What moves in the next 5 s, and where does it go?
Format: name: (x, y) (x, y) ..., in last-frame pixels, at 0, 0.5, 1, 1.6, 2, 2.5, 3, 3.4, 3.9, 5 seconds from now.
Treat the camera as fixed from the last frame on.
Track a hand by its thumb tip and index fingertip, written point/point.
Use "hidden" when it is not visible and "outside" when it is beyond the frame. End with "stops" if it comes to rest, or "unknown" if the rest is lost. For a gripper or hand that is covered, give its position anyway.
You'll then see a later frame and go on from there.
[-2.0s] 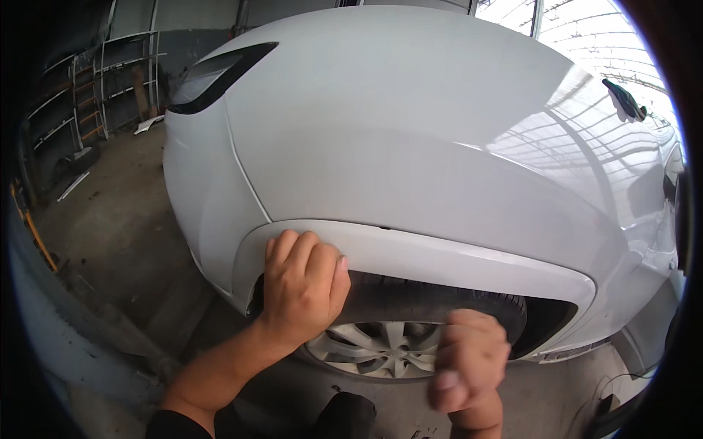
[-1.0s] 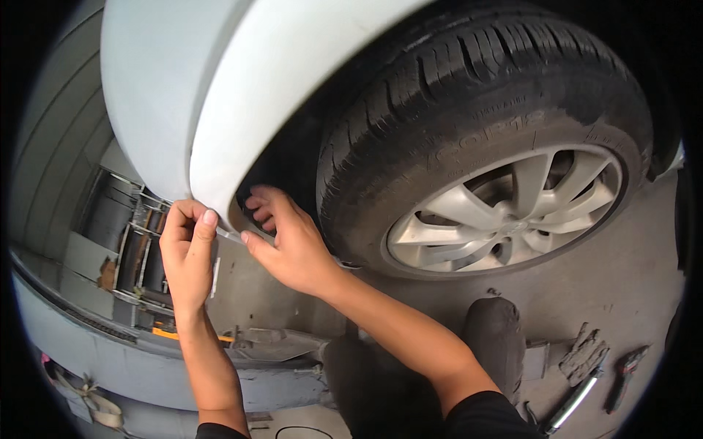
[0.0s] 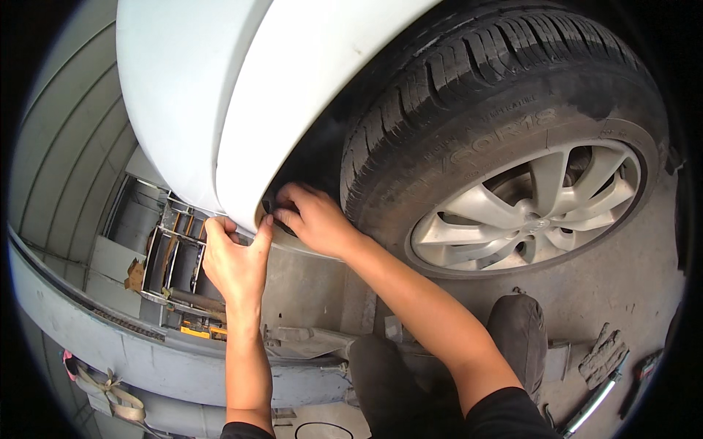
left hand: (268, 220)/(232, 232) (264, 221)/(228, 229) (261, 246)/(261, 218) (256, 237)/(257, 207) (260, 234)/(256, 212) (257, 228)/(258, 211) (258, 239)/(263, 211) (253, 242)/(259, 213) (310, 279)/(322, 256) (382, 360)/(387, 353)
right hand: (279, 212)/(284, 200) (275, 213)/(281, 208) (270, 214)/(273, 210) (273, 209)/(277, 204) (269, 210)/(275, 202) (265, 213)/(275, 210) (283, 223)/(285, 215) (300, 255)/(296, 239) (549, 393)/(544, 404) (497, 383)/(505, 386)

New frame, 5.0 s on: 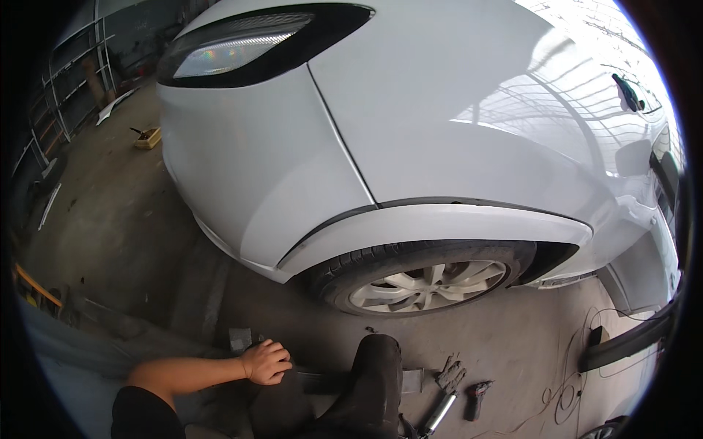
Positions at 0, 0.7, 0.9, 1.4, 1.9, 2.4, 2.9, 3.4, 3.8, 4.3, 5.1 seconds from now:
left hand: (281, 376)/(287, 370) (286, 375)/(290, 369) (287, 375)/(290, 369) (280, 375)/(288, 370) (277, 374)/(284, 368) (278, 375)/(285, 369) (369, 370)/(370, 346) (311, 300)/(301, 302) (315, 253)/(305, 253) (321, 247)/(311, 252) (320, 248)/(306, 259)
right hand: (373, 396)/(375, 399) (375, 416)/(377, 418) (375, 419)/(379, 421) outside outside outside (403, 372)/(411, 368) (330, 266)/(316, 271) (324, 238)/(308, 245) (324, 229)/(305, 241) (326, 225)/(307, 236)

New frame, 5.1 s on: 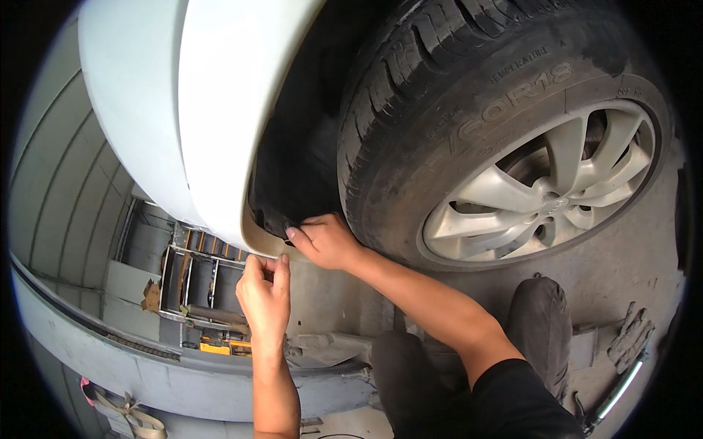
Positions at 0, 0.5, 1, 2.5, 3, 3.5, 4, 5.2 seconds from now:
small screwdriver with dark blue handle: hidden hidden hidden hidden (259, 224) (328, 184) (315, 191) hidden
left hand: (282, 258)/(273, 273) (284, 257)/(274, 270) (283, 257)/(273, 268) (276, 255)/(272, 255) (278, 258)/(269, 243) (294, 243)/(286, 256) (316, 266)/(316, 268) (277, 247)/(284, 257)
right hand: (290, 232)/(302, 242) (292, 226)/(304, 239) (288, 226)/(298, 241) (276, 218)/(274, 195) (232, 226)/(250, 194) (270, 207)/(286, 181) (267, 187)/(283, 183) (351, 259)/(330, 233)

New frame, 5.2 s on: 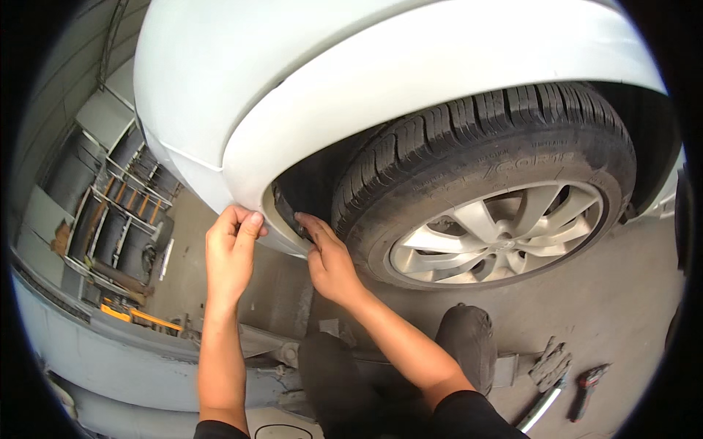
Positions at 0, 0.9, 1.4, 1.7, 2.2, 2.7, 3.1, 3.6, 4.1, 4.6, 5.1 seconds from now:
left hand: (257, 213)/(258, 226) (266, 229)/(265, 239) (261, 227)/(266, 240) (252, 221)/(256, 236) (249, 215)/(251, 233) (246, 214)/(249, 229) (249, 214)/(250, 230) (248, 215)/(250, 230) (250, 212)/(250, 228) (252, 213)/(253, 231) (255, 213)/(255, 232)
right hand: (319, 246)/(305, 215) (323, 276)/(325, 250) (311, 283)/(305, 259) (309, 253)/(298, 228) (288, 238)/(271, 216) (275, 232)/(279, 204) (262, 230)/(276, 195) (261, 233)/(275, 195) (268, 228)/(278, 196) (275, 198)/(276, 197) (273, 205)/(277, 204)

